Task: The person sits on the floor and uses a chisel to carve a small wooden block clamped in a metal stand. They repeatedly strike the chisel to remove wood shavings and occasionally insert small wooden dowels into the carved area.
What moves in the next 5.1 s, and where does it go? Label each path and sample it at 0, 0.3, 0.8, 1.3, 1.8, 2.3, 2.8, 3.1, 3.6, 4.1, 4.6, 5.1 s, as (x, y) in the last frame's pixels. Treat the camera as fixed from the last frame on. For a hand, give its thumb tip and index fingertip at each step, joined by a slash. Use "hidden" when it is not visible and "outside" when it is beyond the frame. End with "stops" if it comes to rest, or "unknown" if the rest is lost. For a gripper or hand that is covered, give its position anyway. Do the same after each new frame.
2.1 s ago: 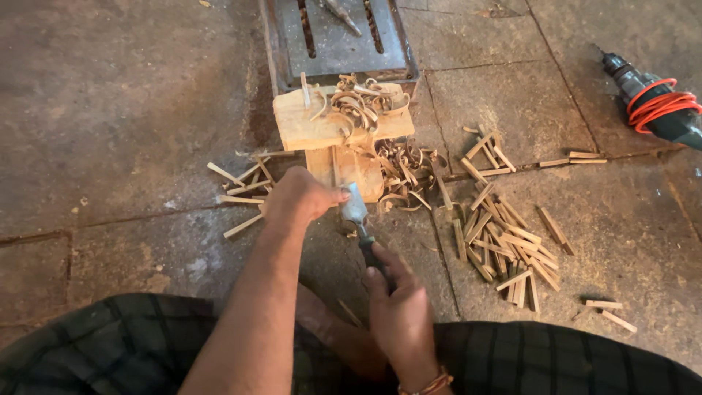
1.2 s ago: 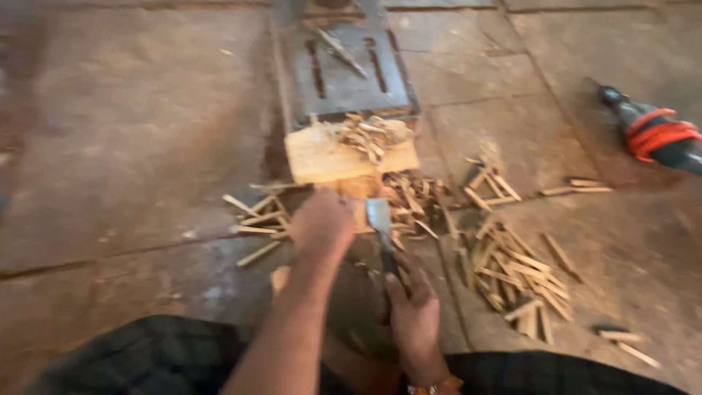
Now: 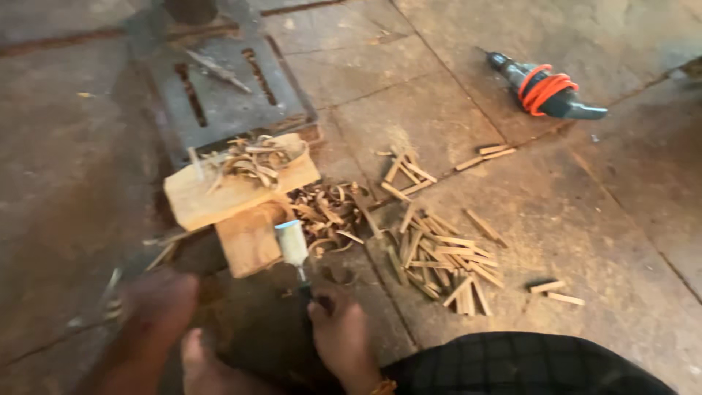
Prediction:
chisel with dark green handle: (302, 274) (297, 293) (297, 293) (297, 293) (297, 293) (297, 293) (297, 293) (297, 293) (297, 293) (297, 293) (298, 286) (281, 305)
small wooden stick: hidden hidden (410, 206) (303, 219) (244, 245) (230, 245) (296, 248) (299, 251) (273, 232) (253, 250) (243, 225) (247, 231)
left hand: (183, 301)/(183, 297) (175, 294)/(174, 289) (246, 266)/(228, 257) (311, 245)/(298, 212) (264, 244)/(258, 238) (247, 240)/(243, 225) (271, 247)/(281, 241) (288, 253)/(289, 233) (270, 249)/(280, 228) (269, 269)/(254, 244) (264, 254)/(251, 233) (245, 263)/(255, 226)
right hand: (314, 304)/(319, 293) (375, 210)/(374, 206) (409, 212)/(422, 195) (318, 221)/(316, 210) (315, 275)/(327, 253) (302, 311)/(319, 275) (318, 259)/(326, 229) (313, 263)/(318, 247) (306, 270)/(310, 244) (313, 298)/(322, 279) (309, 329)/(325, 302) (320, 338)/(322, 295)

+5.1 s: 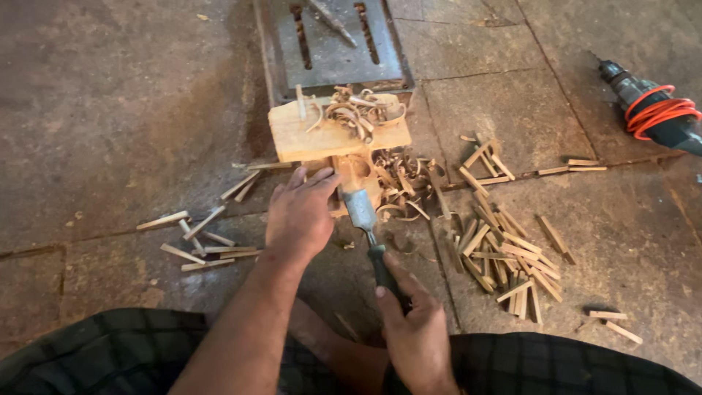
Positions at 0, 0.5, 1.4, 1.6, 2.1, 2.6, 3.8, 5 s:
chisel with dark green handle: (374, 248) (369, 285) (360, 218) (377, 213) (395, 216) (401, 223) (362, 254) (361, 218)
small wooden stick: (337, 176) (335, 171) (335, 171) (348, 176) (350, 183) (342, 176) (332, 174) (332, 183)
left hand: (320, 207)/(337, 175) (392, 223)/(391, 216) (381, 183)/(370, 184) (333, 164)/(324, 165) (349, 178)/(334, 178) (351, 180)/(336, 170) (343, 178)/(332, 181) (341, 182)/(330, 187)
right hand: (380, 294)/(388, 256) (367, 295)/(373, 271) (359, 234)/(357, 225) (391, 240)/(389, 221) (398, 253)/(400, 231) (398, 257)/(400, 235) (379, 291)/(383, 264) (364, 224)/(370, 205)

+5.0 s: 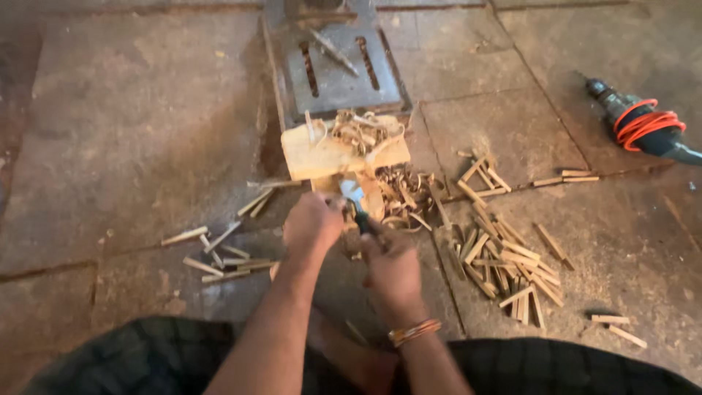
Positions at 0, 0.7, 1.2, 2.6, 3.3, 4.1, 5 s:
chisel with dark green handle: (361, 218) (383, 245) (372, 259) (391, 244) (376, 258) (357, 236) (386, 246)
right hand: (368, 235)/(373, 217) (388, 273)/(390, 253) (382, 294)/(385, 271) (395, 267)/(398, 250) (383, 292)/(390, 266) (363, 262)/(367, 244) (386, 273)/(394, 253)

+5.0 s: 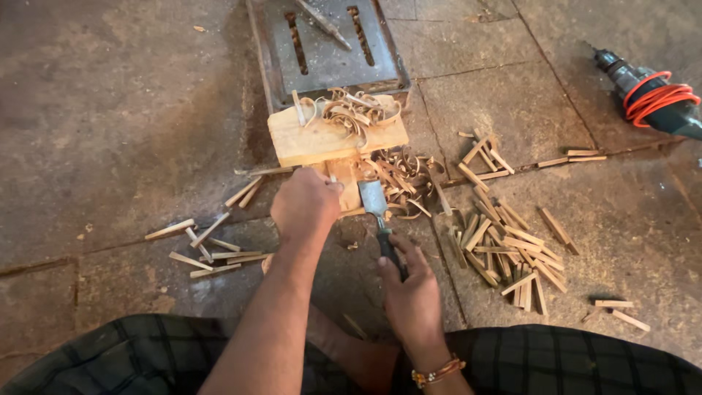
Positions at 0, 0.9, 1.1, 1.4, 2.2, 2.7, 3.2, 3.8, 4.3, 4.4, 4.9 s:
chisel with dark green handle: (383, 233) (364, 247) (357, 239) (345, 209) (365, 248) (345, 209) (392, 220) (373, 242) (362, 242) (362, 240) (348, 211)
left hand: (342, 186)/(328, 186) (340, 193)/(320, 202) (343, 203)/(320, 205) (338, 188)/(323, 195) (330, 176)/(321, 190) (343, 192)/(330, 194) (348, 187)/(327, 187) (337, 181)/(325, 186) (346, 204)/(322, 208) (347, 202)/(320, 201) (341, 186)/(326, 193)
right hand: (384, 261)/(392, 240) (373, 280)/(381, 257) (364, 272)/(370, 250) (350, 236)/(356, 219) (379, 277)/(381, 249) (352, 244)/(356, 225) (400, 249)/(403, 229) (382, 277)/(386, 251) (372, 275)/(376, 251) (370, 272)/(374, 250) (354, 243)/(357, 222)

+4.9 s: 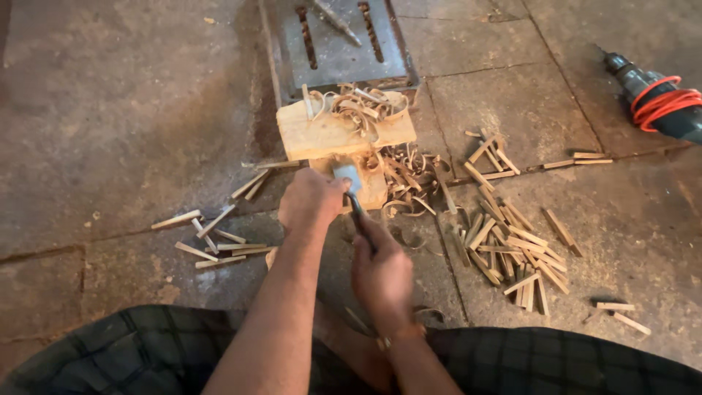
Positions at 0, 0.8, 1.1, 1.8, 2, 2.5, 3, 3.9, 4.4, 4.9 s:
chisel with dark green handle: (355, 206) (379, 226) (385, 236) stops
small wooden stick: (336, 166) (327, 176) (270, 167) (272, 186) (272, 191) (274, 205) stops
small wooden stick: hidden hidden hidden hidden hidden (490, 214) (486, 199) (456, 181) (419, 222) (335, 165)
left hand: (347, 182)/(332, 188) (339, 179)/(323, 189) (264, 190)/(251, 186) (297, 187)/(282, 176) (307, 180)/(293, 170) (339, 157)/(322, 141) (333, 179)/(319, 163) (391, 204)/(390, 181) (420, 206)/(432, 185) (343, 173)/(328, 166)
right hand: (359, 238)/(363, 217) (370, 264)/(383, 238) (400, 237)/(401, 235) (462, 218)/(464, 209) (493, 200)/(497, 187) (500, 214)/(501, 226) (483, 212)/(493, 205) (454, 191)/(448, 174) (423, 206)/(412, 168) (405, 210)/(409, 195)

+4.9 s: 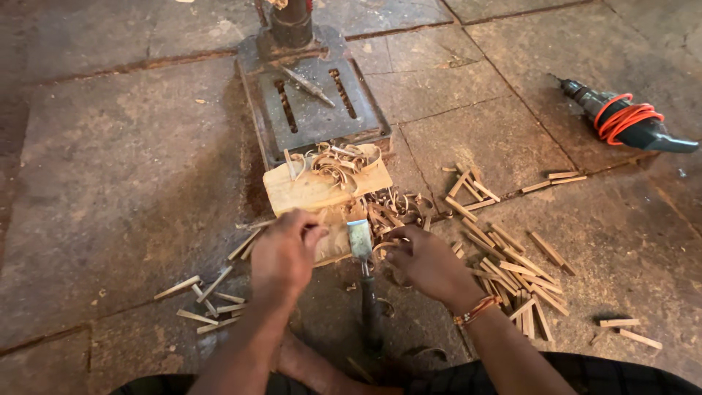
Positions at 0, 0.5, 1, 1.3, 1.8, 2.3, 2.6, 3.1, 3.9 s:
chisel with dark green handle: (366, 280) (366, 280) (373, 278) (379, 288) (370, 296) stops
small wooden stick: (318, 219) (331, 222) stops
left hand: (326, 225)/(313, 221) (342, 249)/(331, 229) (337, 251)/(336, 229) (338, 255)/(337, 225) (327, 255)/(337, 228) (328, 259)/(337, 226) (332, 260)/(336, 227) (331, 259)/(337, 227) (365, 243)/(356, 222)
right hand: (389, 253)/(393, 237) (364, 326)/(382, 287) (384, 325)/(386, 292) (389, 334)/(398, 294) (384, 333)/(388, 306) (379, 332)/(385, 305) stops

